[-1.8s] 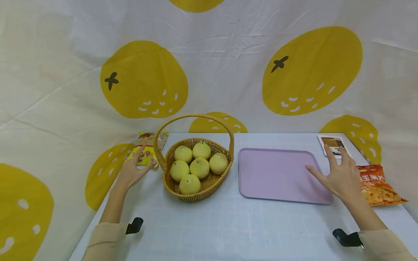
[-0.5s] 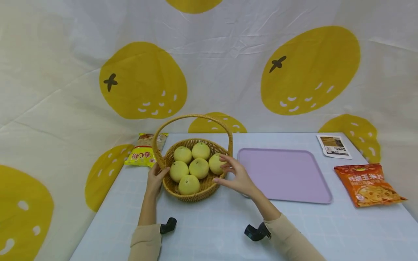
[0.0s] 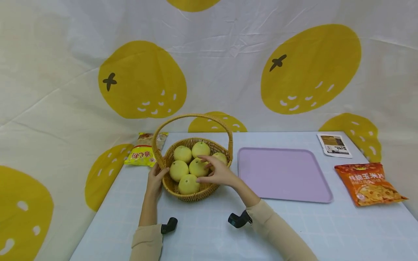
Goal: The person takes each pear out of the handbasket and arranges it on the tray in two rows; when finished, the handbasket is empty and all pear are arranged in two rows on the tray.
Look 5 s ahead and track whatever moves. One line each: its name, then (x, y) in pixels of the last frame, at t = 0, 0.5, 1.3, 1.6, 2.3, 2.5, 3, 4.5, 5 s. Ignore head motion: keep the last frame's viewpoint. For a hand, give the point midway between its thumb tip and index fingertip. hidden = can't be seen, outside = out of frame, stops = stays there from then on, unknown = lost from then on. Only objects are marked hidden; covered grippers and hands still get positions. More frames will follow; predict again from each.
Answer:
yellow pear: (199, 167) (198, 168) (197, 168) (198, 165) (235, 170) (247, 164) (252, 155) (248, 151) (248, 151)
right hand: (196, 169) (192, 170) (194, 168) (196, 163) (237, 167) (249, 163) (254, 152) stops

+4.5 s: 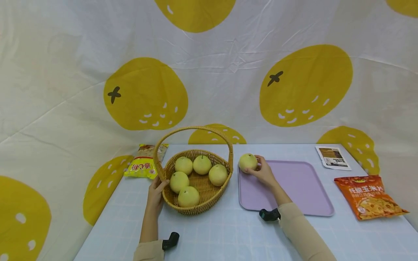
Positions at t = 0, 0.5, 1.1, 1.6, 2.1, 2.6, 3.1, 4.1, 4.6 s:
yellow pear: (188, 197) (188, 197) (188, 197) (188, 197) (188, 197) (188, 197) (188, 196) (199, 185) (227, 181)
right hand: (251, 163) (253, 164) (252, 171) (227, 182) (209, 186) (194, 191) (184, 197) (198, 184) (228, 179)

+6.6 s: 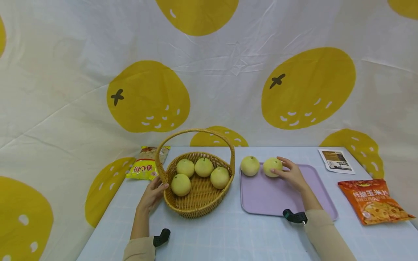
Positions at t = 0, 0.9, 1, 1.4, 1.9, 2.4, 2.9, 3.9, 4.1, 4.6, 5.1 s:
yellow pear: (181, 185) (181, 185) (181, 185) (181, 185) (181, 185) (181, 185) (181, 185) (181, 185) (181, 185) (181, 185) (180, 194)
right hand: (277, 165) (275, 162) (277, 162) (278, 162) (269, 165) (247, 174) (221, 181) (183, 185) (180, 184) (179, 186) (179, 193)

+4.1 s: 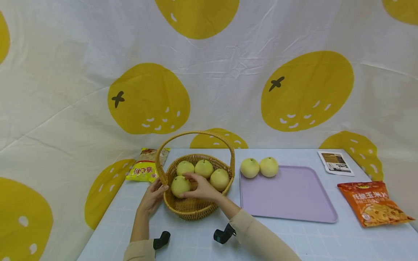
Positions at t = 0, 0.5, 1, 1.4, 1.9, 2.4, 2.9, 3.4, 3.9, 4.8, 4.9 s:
yellow pear: (181, 186) (181, 187) (180, 196) (180, 193) (192, 188) (207, 188) (239, 185) (268, 181) (289, 172) (293, 168) (293, 168)
right hand: (180, 186) (179, 188) (179, 195) (179, 191) (193, 186) (209, 185) (243, 183) (272, 179) (297, 169) (300, 165) (299, 166)

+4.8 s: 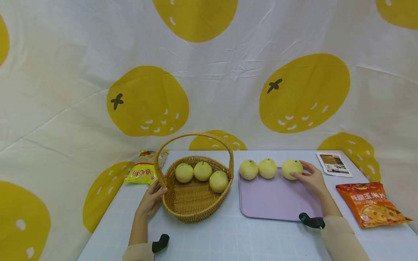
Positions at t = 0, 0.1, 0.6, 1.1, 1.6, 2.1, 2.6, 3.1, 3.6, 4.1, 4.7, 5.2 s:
yellow pear: (219, 181) (219, 181) (219, 181) (219, 181) (219, 181) (219, 181) (219, 181) (218, 182) (211, 186) (206, 191) (210, 186) (229, 191)
right hand: (299, 167) (298, 167) (297, 166) (296, 167) (295, 164) (256, 176) (226, 179) (210, 173) (204, 183) (203, 189) (211, 183) (230, 187)

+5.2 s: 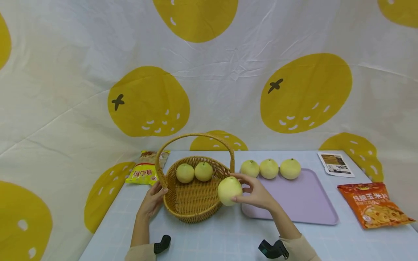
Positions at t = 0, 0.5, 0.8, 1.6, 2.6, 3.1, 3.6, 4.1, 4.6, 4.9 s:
yellow pear: (230, 191) (249, 188) (256, 187) (256, 192) (253, 194) stops
right hand: (231, 188) (253, 187) (259, 185) (258, 191) (254, 185) (233, 182) (209, 176) (203, 168) (200, 170) (201, 174)

